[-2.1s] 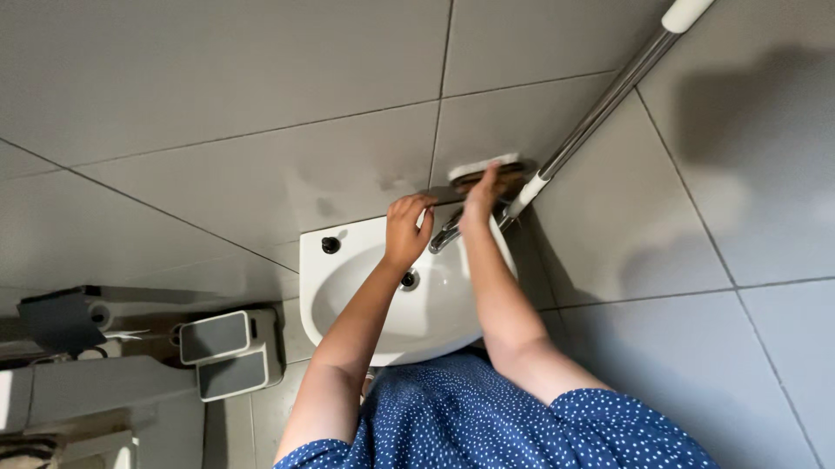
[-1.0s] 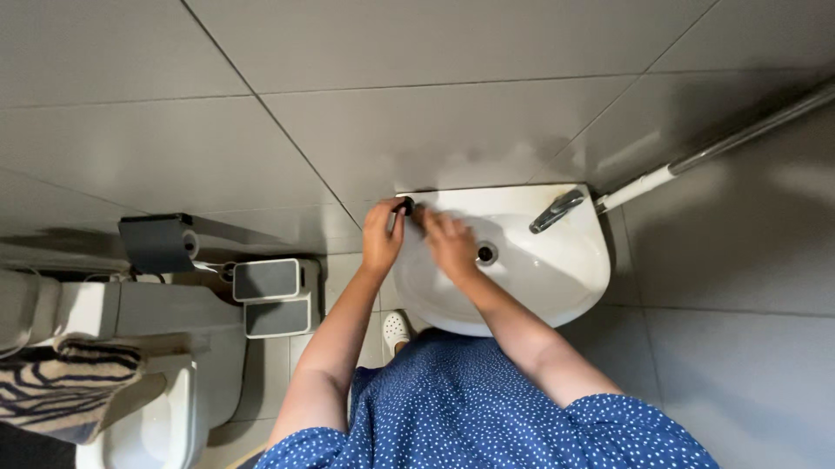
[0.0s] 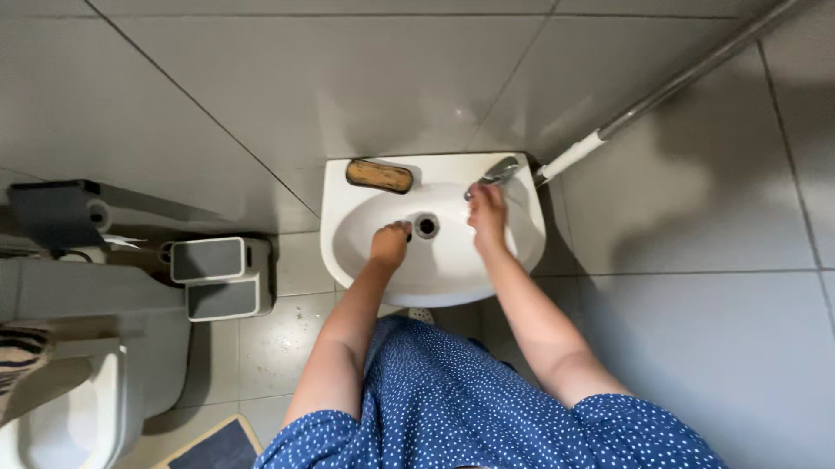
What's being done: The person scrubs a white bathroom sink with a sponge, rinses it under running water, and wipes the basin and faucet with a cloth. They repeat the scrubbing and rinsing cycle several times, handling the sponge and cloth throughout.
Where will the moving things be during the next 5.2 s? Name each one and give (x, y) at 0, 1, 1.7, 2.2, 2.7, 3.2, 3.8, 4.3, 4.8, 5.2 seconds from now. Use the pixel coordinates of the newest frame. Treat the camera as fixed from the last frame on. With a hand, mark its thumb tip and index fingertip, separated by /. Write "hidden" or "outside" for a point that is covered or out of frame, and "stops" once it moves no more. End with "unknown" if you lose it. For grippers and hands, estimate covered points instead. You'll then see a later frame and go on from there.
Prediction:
grey sponge: hidden hidden hidden hidden hidden hidden hidden hidden outside (280, 212)
black drain stopper: (407, 234) hidden hidden (422, 215) stops
left hand: (400, 236)/(406, 232) (432, 204)/(442, 206) (451, 240)/(441, 230) (250, 184)/(240, 167) outside outside outside outside (44, 272)/outside (292, 240)/(296, 198)
right hand: (472, 185)/(472, 185) (446, 200)/(437, 200) (459, 238)/(461, 235) (245, 203)/(236, 190) outside outside outside outside outside (251, 205)/(256, 195)

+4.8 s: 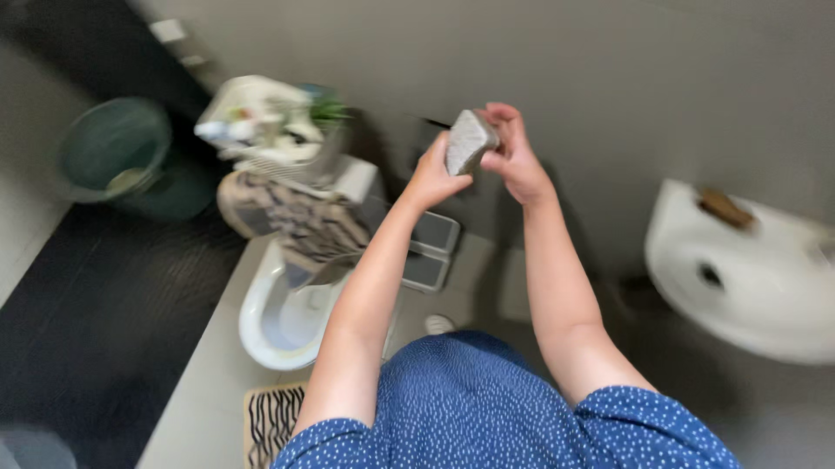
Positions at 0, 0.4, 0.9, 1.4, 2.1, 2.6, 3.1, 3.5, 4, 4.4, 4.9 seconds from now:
wooden scrub brush: (725, 208) (725, 208) (725, 208) (725, 208) (725, 208) (725, 208) (725, 208) (725, 208) (725, 208) (725, 208) (685, 242)
grey sponge: (470, 141) (646, 232) (671, 285) (664, 287) (673, 288) (667, 294) (675, 295) (685, 288) (669, 297) (716, 308) (672, 298)
left hand: (471, 174)/(462, 130) (630, 258)/(634, 223) (665, 298)/(655, 288) (660, 306)/(650, 296) (677, 308)/(683, 288) (663, 302)/(661, 292) (663, 294)/(657, 286) (669, 278)/(665, 264) (669, 268)/(673, 274) (665, 270)/(665, 259) (654, 256)/(652, 234)
right hand: (482, 158)/(495, 116) (657, 217)/(659, 211) (694, 278)/(687, 267) (688, 265)/(676, 267) (686, 270)/(689, 267) (690, 271)/(686, 267) (709, 272)/(704, 272) (689, 300)/(694, 285) (697, 275)/(690, 265) (698, 303)/(716, 297) (687, 284)/(674, 286)

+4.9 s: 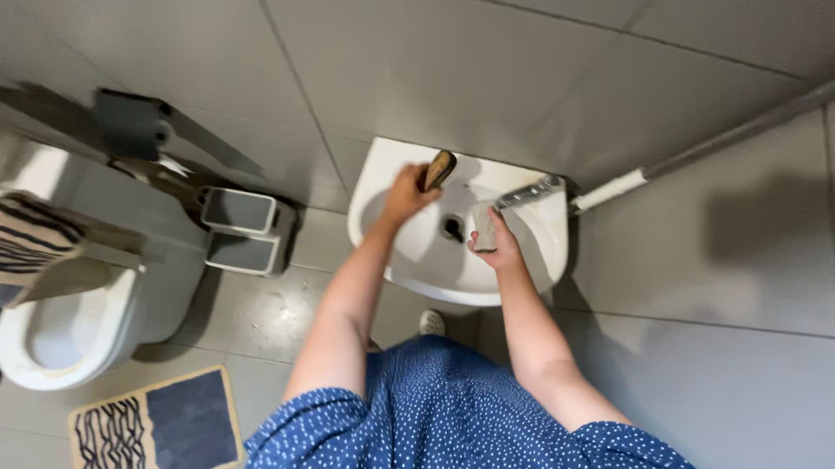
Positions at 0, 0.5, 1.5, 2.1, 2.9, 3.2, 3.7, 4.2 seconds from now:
wooden scrub brush: (437, 172) (413, 170) outside outside hidden hidden hidden hidden
grey sponge: (484, 227) (474, 208) outside outside outside (216, 155) (349, 217) (457, 244)
left hand: (439, 191)/(432, 169) (417, 166)/(433, 175) outside outside outside (195, 134)/(200, 114) (337, 188)/(342, 178) (376, 170)/(384, 163)
right hand: (492, 209)/(485, 213) (480, 183)/(481, 190) outside outside outside (219, 147)/(223, 136) (359, 234)/(362, 215) (441, 245)/(456, 234)

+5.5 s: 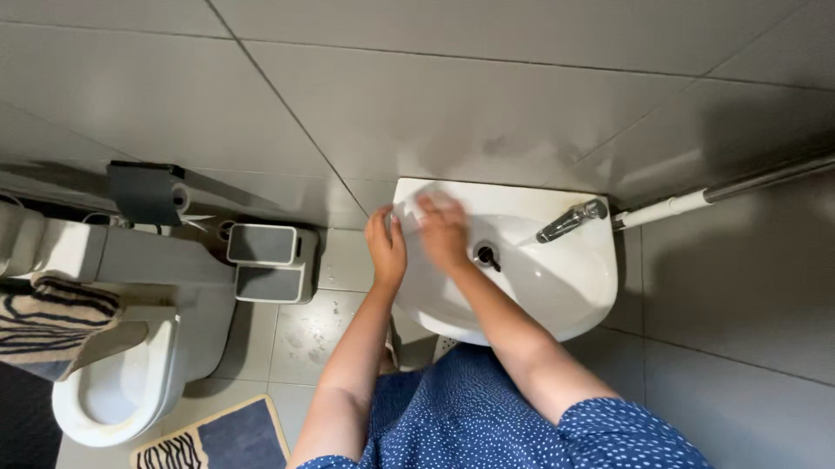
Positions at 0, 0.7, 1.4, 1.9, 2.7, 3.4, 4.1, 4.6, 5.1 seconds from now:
grey sponge: (433, 205) (455, 149) (527, 173) (424, 159) (407, 195) (534, 188) (557, 180) (570, 189) (569, 181)
left hand: (396, 218)/(391, 205) (406, 220)/(396, 199) (397, 219)/(400, 199) (393, 218)/(399, 200) (386, 206)/(379, 192) (399, 209)/(393, 191) (534, 225)/(541, 211) (532, 227)/(534, 214) (532, 222)/(533, 206)
right hand: (429, 215)/(428, 193) (430, 159)/(466, 159) (541, 171)/(546, 177) (429, 187)/(418, 161) (396, 213)/(397, 189) (512, 218)/(515, 189) (565, 182)/(552, 174) (573, 190)/(567, 185) (573, 186)/(572, 176)

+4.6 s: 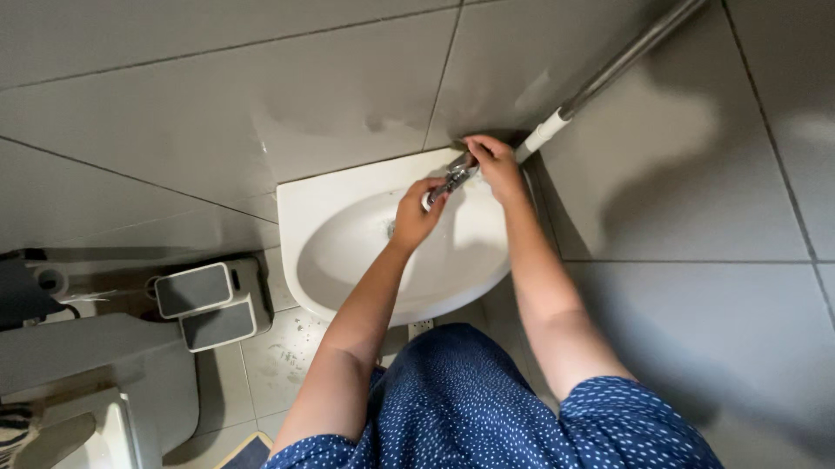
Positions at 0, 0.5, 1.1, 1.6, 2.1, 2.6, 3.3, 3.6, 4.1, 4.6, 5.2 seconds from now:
grey sponge: (471, 145) (468, 137) (440, 164) (456, 159) (502, 184) (437, 269) (443, 255) (334, 268) (347, 269) (358, 236) (396, 197)
left hand: (444, 196)/(441, 183) (448, 190)/(443, 174) (421, 186)/(411, 170) (451, 203)/(445, 175) (444, 206)/(447, 181) (345, 252)/(342, 234) (312, 263)/(301, 236) (306, 264)/(293, 236) (309, 254)/(292, 229) (314, 241)/(294, 220) (313, 242)/(294, 221)
right hand: (473, 145)/(468, 142) (472, 141)/(470, 132) (438, 169)/(437, 159) (479, 177)/(445, 167) (497, 217)/(487, 195) (437, 278)/(433, 247) (412, 278)/(423, 261) (325, 274)/(334, 253) (342, 290)/(339, 280) (351, 238)/(354, 228) (398, 191)/(415, 179)

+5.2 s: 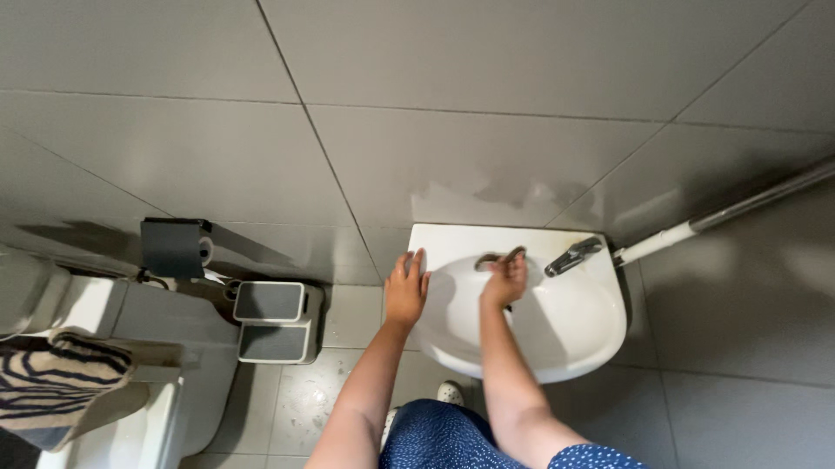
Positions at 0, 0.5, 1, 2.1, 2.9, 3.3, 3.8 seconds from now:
grey sponge: (501, 261) (441, 264) (432, 257) hidden (576, 353) (597, 323) hidden
left hand: (429, 274)/(421, 251) (415, 271)/(408, 251) (439, 262)/(428, 238) (435, 330)/(459, 315) (563, 347)/(558, 339) (494, 319)/(488, 319) (495, 319)/(484, 324)
right hand: (505, 256)/(524, 251) (432, 280)/(429, 270) (454, 288)/(449, 272) (493, 349)/(493, 338) (584, 353)/(593, 341) (566, 322)/(558, 310) (607, 292)/(579, 279)

